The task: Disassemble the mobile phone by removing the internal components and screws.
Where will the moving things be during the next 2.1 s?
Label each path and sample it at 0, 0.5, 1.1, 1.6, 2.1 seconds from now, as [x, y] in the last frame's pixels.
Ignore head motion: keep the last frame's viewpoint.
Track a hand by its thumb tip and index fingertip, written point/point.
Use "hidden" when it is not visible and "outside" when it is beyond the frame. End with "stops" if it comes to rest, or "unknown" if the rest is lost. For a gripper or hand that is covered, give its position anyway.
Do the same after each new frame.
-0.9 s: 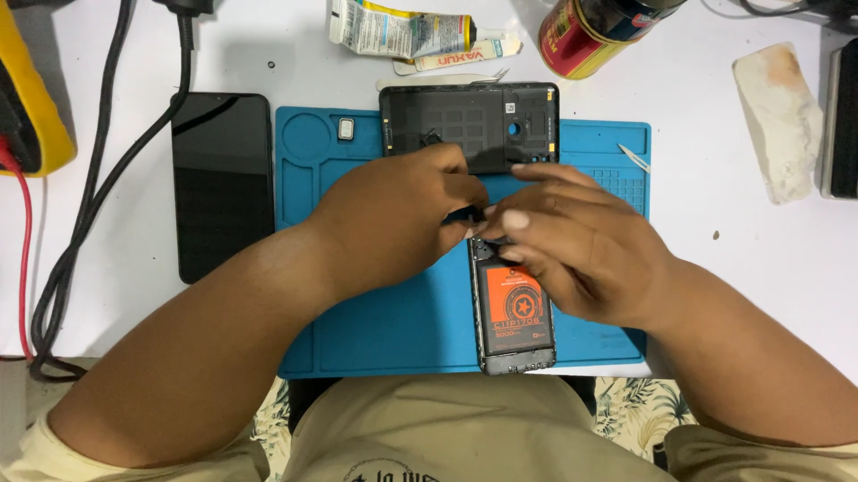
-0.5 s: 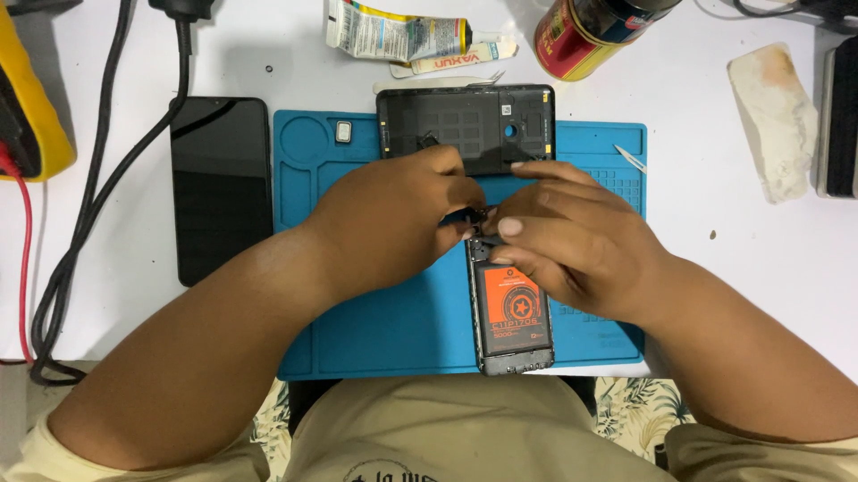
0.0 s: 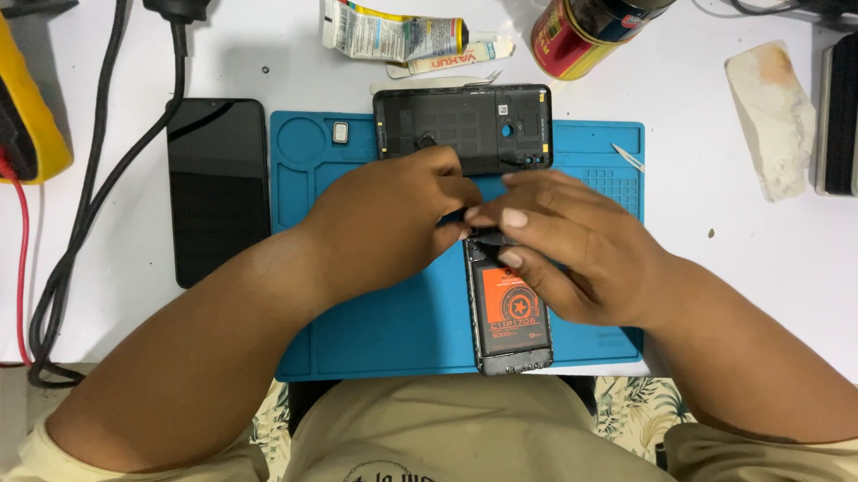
right hand: [512, 257]/[506, 216] [514, 253]/[489, 235] [517, 249]/[487, 242] [507, 246]/[490, 225] [494, 249]/[484, 224]

